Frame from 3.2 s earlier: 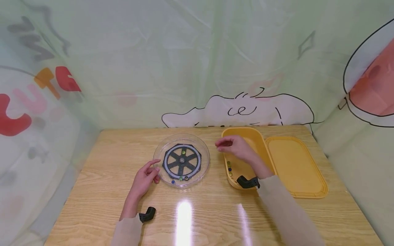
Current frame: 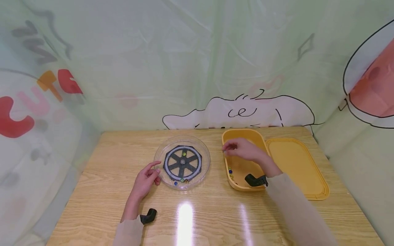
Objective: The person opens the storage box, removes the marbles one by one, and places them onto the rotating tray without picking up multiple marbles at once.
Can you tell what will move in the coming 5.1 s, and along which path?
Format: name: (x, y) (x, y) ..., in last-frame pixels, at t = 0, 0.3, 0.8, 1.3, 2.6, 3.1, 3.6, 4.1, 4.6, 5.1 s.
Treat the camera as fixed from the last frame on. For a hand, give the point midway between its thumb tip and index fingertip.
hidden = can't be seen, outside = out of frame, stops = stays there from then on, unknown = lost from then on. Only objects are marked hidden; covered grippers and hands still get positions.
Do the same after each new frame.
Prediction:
clear greenish glass marble: (223, 152) (216, 152) (206, 153) (196, 157) hidden (182, 169) stops
amber glass marble: hidden hidden hidden hidden hidden (225, 158) (225, 158) (225, 156) (225, 155) (225, 148)
right hand: (232, 152) (224, 152) (215, 153) (205, 158) (226, 148) (236, 155) (234, 155) (233, 156) (233, 156) (234, 149)

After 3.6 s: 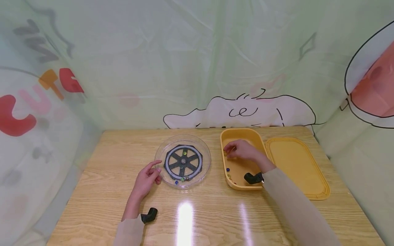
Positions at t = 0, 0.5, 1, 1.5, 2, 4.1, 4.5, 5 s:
amber glass marble: (225, 157) (226, 155) (226, 154) (226, 148) (221, 147) (188, 175) stops
right hand: (234, 154) (234, 155) (234, 155) (235, 149) (228, 148) (223, 148) (235, 148) (239, 161)

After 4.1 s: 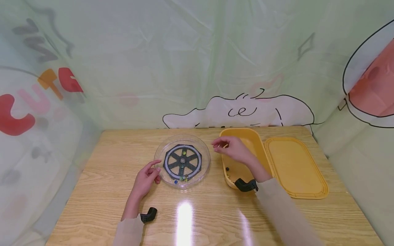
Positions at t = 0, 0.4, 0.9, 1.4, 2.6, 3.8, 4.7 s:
dark blue glass marble: (227, 169) (227, 169) (227, 169) (228, 169) (227, 150) (197, 157) (197, 178)
right hand: (222, 147) (234, 148) (238, 160) (238, 169) (234, 152) (205, 158) (216, 153)

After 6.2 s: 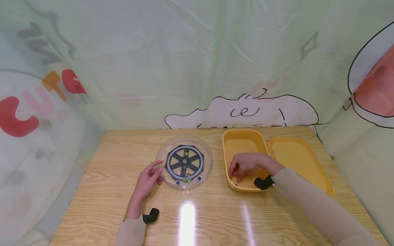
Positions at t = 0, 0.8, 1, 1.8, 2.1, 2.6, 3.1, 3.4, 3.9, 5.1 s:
yellow-green glass marble: (231, 177) (233, 171) (233, 169) (232, 176) (231, 179) (228, 173) (227, 168) (228, 165) (230, 155) (205, 160)
right hand: (243, 179) (242, 171) (242, 167) (245, 181) (243, 180) (239, 174) (237, 167) (237, 165) (238, 156) (213, 161)

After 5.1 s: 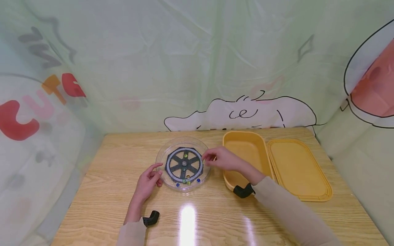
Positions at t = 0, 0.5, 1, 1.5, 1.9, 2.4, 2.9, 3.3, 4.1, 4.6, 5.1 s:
yellow-green glass marble: (204, 161) (201, 162) (190, 177) (190, 177) (190, 177) hidden hidden hidden hidden hidden hidden
red glass marble: (238, 187) (238, 187) (238, 187) (238, 187) (238, 187) (238, 187) hidden hidden (227, 181) (233, 185) (230, 179)
right hand: (212, 162) (211, 163) (224, 156) (236, 167) (243, 179) (246, 185) (245, 186) (242, 185) (236, 174) (242, 182) (240, 183)

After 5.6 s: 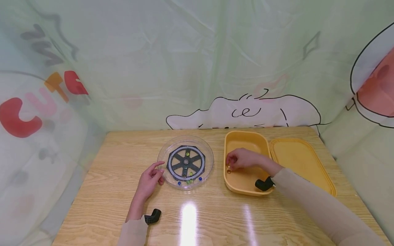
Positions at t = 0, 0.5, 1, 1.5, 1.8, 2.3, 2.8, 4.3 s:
pale yellow glass marble: (228, 167) (228, 166) (230, 159) (224, 156) (218, 155) (208, 157) (203, 157) hidden
red glass marble: (229, 172) (237, 185) (237, 185) (237, 185) hidden hidden hidden hidden
right hand: (238, 168) (238, 166) (239, 160) (233, 157) (227, 156) (217, 158) (213, 159) (247, 154)

